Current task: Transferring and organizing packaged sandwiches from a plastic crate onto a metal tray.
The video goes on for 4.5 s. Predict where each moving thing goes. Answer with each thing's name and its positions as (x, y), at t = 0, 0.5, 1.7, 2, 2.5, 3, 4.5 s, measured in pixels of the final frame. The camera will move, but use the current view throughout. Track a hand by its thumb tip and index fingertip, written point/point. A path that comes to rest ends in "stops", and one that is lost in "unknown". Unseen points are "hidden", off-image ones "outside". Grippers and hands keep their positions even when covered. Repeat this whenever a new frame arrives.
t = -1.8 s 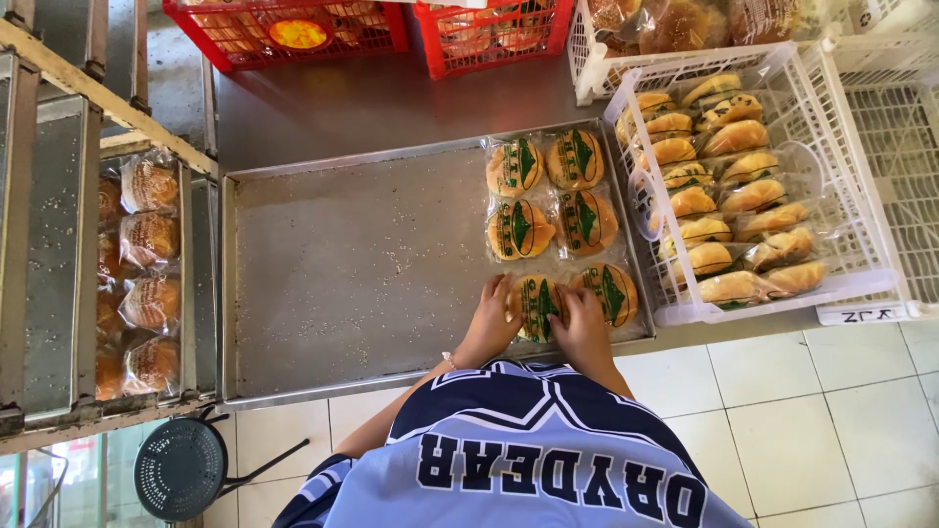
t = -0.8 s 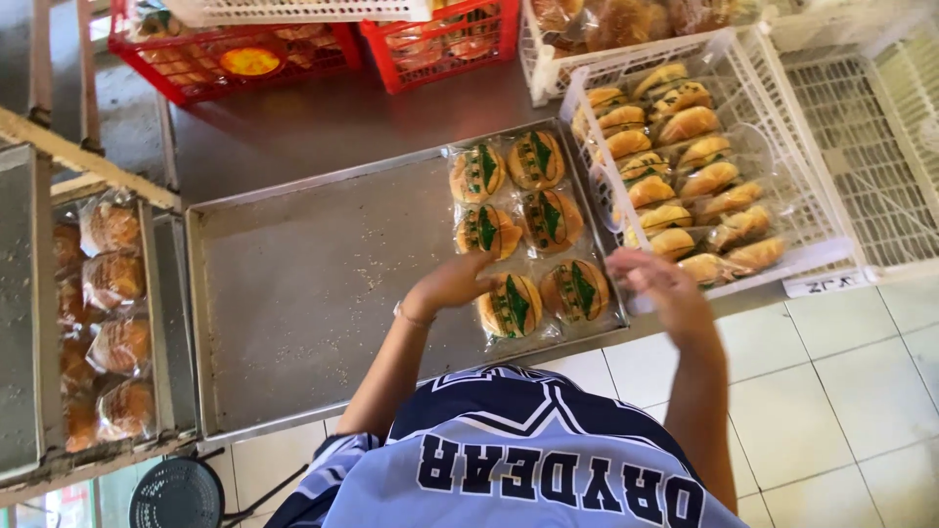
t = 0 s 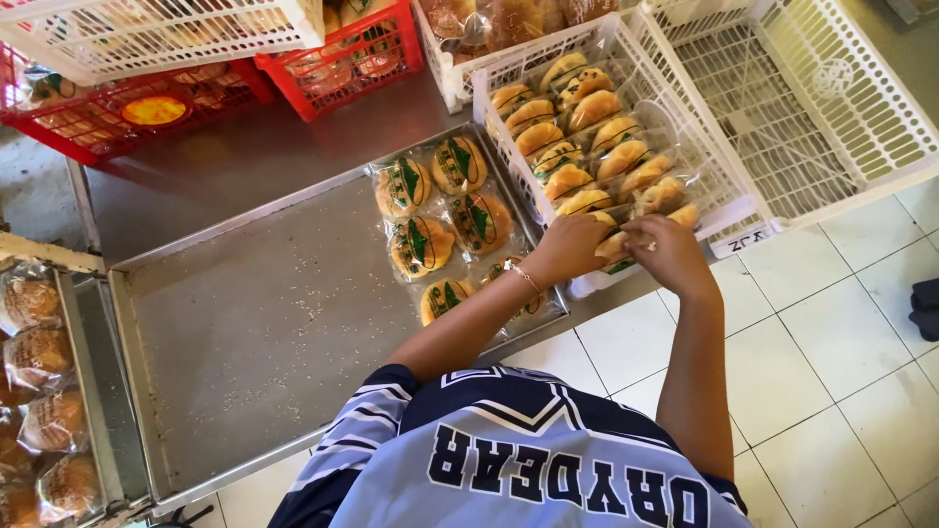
wrapped bun with green label: (616, 248) (619, 243) (646, 226) (619, 234) (502, 253) (419, 253) (345, 211)
left hand: (606, 260)/(603, 237) (593, 255)/(586, 248) (627, 218)/(624, 212) (599, 206)/(594, 203) (488, 208)/(489, 212) (367, 235)/(381, 224) (386, 221)/(355, 195)
right hand: (625, 245)/(627, 227) (630, 235)/(632, 219) (664, 229)/(675, 196) (658, 234)/(660, 210) (556, 246)/(551, 236) (469, 238)/(462, 236) (412, 235)/(405, 218)

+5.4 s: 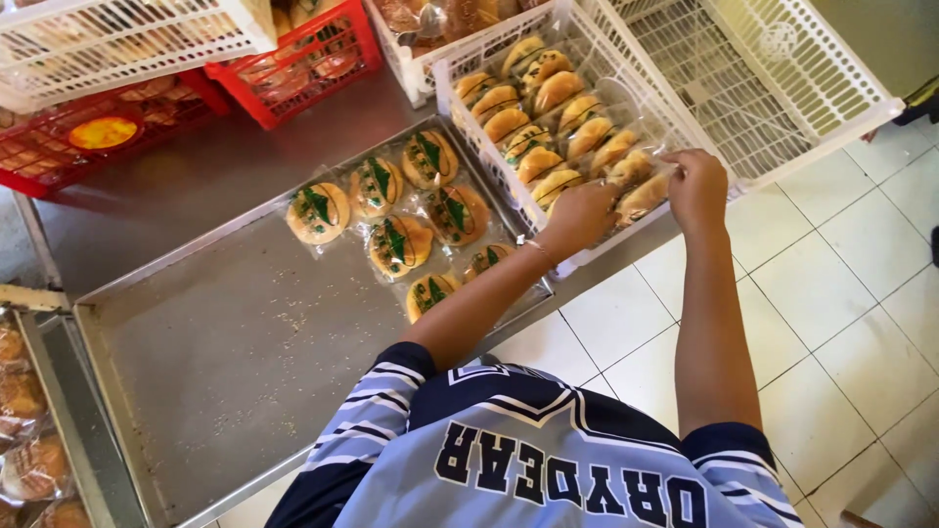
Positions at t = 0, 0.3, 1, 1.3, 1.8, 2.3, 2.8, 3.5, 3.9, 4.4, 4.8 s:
wrapped bun with green label: (644, 197) (638, 196) (632, 190) (629, 173) (615, 157) (526, 173) (411, 262) (360, 277) (361, 266) (359, 273) (348, 277)
left hand: (617, 216)/(612, 202) (629, 208)/(608, 207) (616, 189)/(610, 189) (610, 165)/(601, 159) (575, 147)/(575, 139) (484, 189)/(489, 175) (368, 283)/(374, 276) (351, 310)/(320, 295) (363, 297)/(318, 283) (365, 309)/(326, 285) (403, 257)/(382, 241)
right hand: (680, 169)/(665, 155) (665, 174)/(660, 159) (668, 164)/(666, 166) (660, 162)/(664, 157) (657, 144)/(658, 143) (571, 186)/(573, 182) (442, 279)/(442, 274) (376, 296)/(367, 290) (382, 301)/(374, 287) (388, 306)/(373, 287) (485, 251)/(477, 240)

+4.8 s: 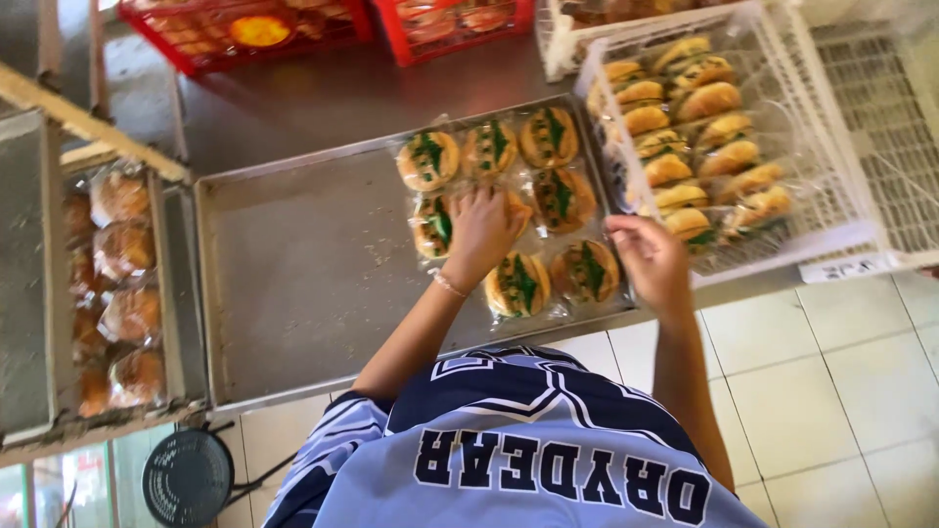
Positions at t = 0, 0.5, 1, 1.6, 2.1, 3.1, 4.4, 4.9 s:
wrapped bun with green label: (685, 227) (698, 234) (700, 226) (739, 184) (658, 159) (455, 297) (466, 296) (466, 296)
left hand: (522, 216)/(504, 194) (715, 222)/(716, 204) (699, 225)/(694, 199) (728, 168)/(727, 141) (623, 158)/(603, 126) (450, 288)/(423, 268) (698, 211)/(701, 181) (741, 198)/(737, 181)
right hand: (617, 235)/(611, 221) (754, 204)/(753, 188) (735, 211)/(734, 200) (794, 181)/(794, 181) (716, 175)/(724, 170) (480, 326)/(466, 285) (776, 199)/(769, 179) (821, 199)/(831, 175)

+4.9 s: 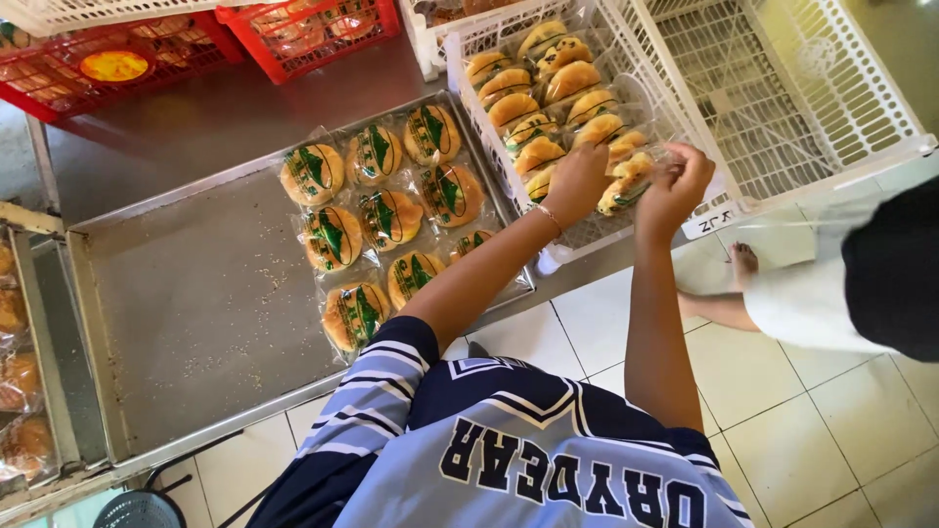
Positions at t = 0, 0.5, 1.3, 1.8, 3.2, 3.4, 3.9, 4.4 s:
wrapped bun with green label: (627, 182) (614, 159) (421, 192) (315, 243) (248, 210) (254, 206) (247, 203) (247, 203)
left hand: (609, 178)/(602, 162) (604, 132)/(599, 119) (369, 183)/(382, 173) (291, 246)/(297, 236) (284, 217)/(232, 198) (281, 201)/(240, 184) (395, 137)/(378, 116) (558, 184)/(543, 163)
right hand: (671, 169)/(671, 146) (679, 152)/(695, 133) (452, 175)/(459, 170) (336, 246)/(346, 233) (317, 214)/(309, 183) (345, 192)/(341, 162) (593, 140)/(597, 117) (582, 179)/(585, 147)

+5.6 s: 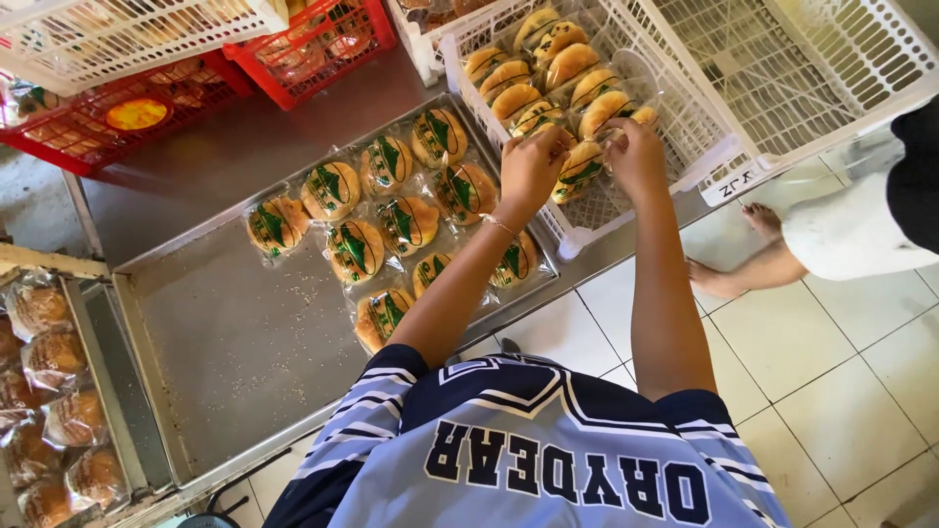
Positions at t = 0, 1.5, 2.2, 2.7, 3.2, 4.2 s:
wrapped bun with green label: (578, 169) (578, 169) (584, 149) (595, 140) (643, 162) (624, 111)
left hand: (569, 154)/(563, 146) (559, 160)/(560, 156) (561, 172)/(568, 159) (571, 156)/(569, 149) (611, 172)/(595, 130) (591, 136)/(599, 140)
right hand: (605, 144)/(610, 124) (603, 139)/(614, 138) (607, 122)/(609, 115) (636, 117)/(638, 111) (677, 107)/(680, 107) (678, 118)/(678, 95)

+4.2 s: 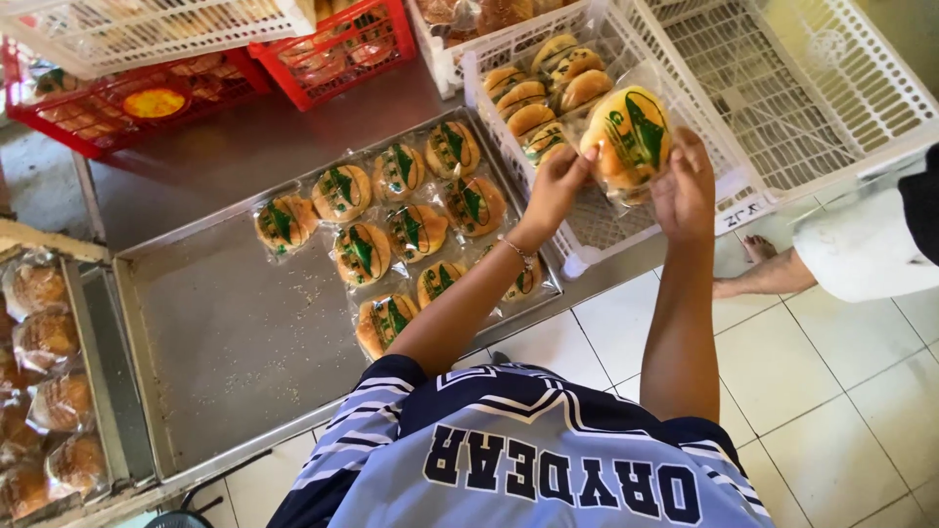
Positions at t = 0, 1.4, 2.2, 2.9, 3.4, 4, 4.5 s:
wrapped bun with green label: (629, 136) (328, 301) (317, 280) (312, 289) stops
left hand: (596, 157)/(602, 161) (323, 330)/(282, 314) (328, 324)/(301, 288) (380, 281)/(355, 248) (600, 195)/(603, 153) (607, 175)/(600, 172) (606, 146)/(599, 144)
right hand: (681, 148)/(682, 126) (359, 317)/(349, 282) (338, 324)/(320, 295) (429, 348)/(422, 338) (682, 175)/(678, 171) (680, 148)/(666, 130) (667, 144)/(662, 140)

